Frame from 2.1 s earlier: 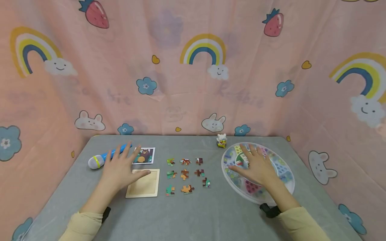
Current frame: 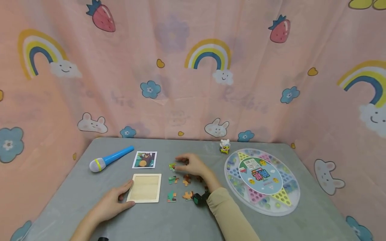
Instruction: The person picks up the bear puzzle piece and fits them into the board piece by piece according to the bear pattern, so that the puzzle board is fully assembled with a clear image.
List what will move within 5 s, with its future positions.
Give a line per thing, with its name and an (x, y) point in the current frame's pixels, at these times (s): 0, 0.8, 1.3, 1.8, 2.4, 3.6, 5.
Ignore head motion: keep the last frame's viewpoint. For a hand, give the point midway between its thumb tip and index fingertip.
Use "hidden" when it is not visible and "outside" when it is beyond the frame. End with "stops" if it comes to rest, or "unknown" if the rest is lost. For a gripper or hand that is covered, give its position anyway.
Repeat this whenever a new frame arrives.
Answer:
light green corner puzzle piece: (172, 167) (172, 167) (175, 162) (170, 162) (159, 167) (140, 180) (139, 178)
right hand: (181, 163) (180, 166) (182, 161) (177, 162) (167, 167) (147, 179) (168, 169)

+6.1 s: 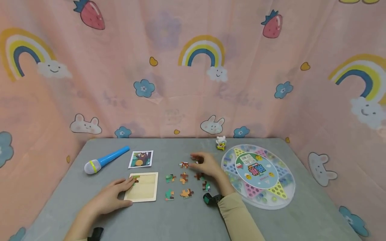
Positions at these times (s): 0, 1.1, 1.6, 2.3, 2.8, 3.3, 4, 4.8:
brown and white bear face puzzle piece: (184, 165) (184, 165) (184, 165) (186, 163) (190, 158) (188, 152) (176, 156) (145, 173)
right hand: (195, 159) (193, 165) (191, 165) (194, 161) (197, 158) (196, 152) (182, 156) (152, 173)

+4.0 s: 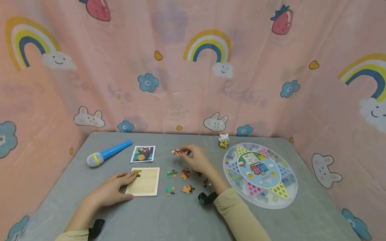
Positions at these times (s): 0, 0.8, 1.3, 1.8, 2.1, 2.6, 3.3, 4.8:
brown and white bear face puzzle piece: (178, 152) (147, 169) (144, 172) stops
right hand: (184, 153) (154, 168) (153, 171) (153, 172) (153, 172) (158, 164) (202, 149) (207, 160)

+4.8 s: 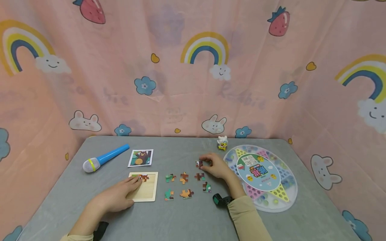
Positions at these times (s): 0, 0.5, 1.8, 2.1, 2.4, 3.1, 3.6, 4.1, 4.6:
dark purple-brown corner puzzle piece: (200, 164) (199, 164) (199, 162) (198, 161) (197, 160) (184, 159) (171, 159) (158, 166) (152, 176)
right hand: (206, 162) (205, 163) (205, 161) (205, 161) (203, 160) (191, 159) (178, 158) (164, 165) (158, 175)

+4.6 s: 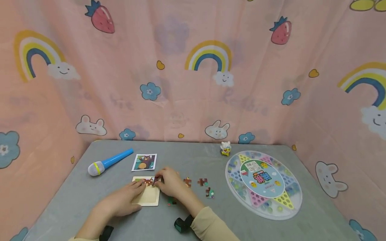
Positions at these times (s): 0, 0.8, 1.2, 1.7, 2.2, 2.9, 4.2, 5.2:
green and teal edge puzzle piece: (173, 183) (173, 183) (173, 183) (173, 183) (173, 183) (173, 182) (172, 181) (170, 168)
left hand: (152, 195) (156, 194) (157, 194) (156, 194) (146, 189) (142, 197) stops
right hand: (161, 180) (160, 181) (161, 180) (174, 166) (180, 172) (179, 180) (179, 179) (177, 168)

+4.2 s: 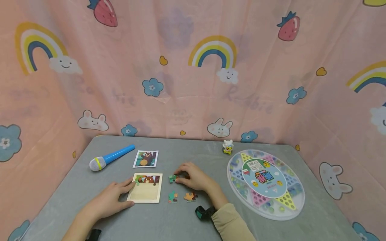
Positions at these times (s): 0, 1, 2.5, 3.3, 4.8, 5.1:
green and teal edge puzzle piece: (173, 178) (171, 165) (138, 186) stops
right hand: (181, 177) (178, 166) (145, 184) (145, 185) (194, 166) (196, 170)

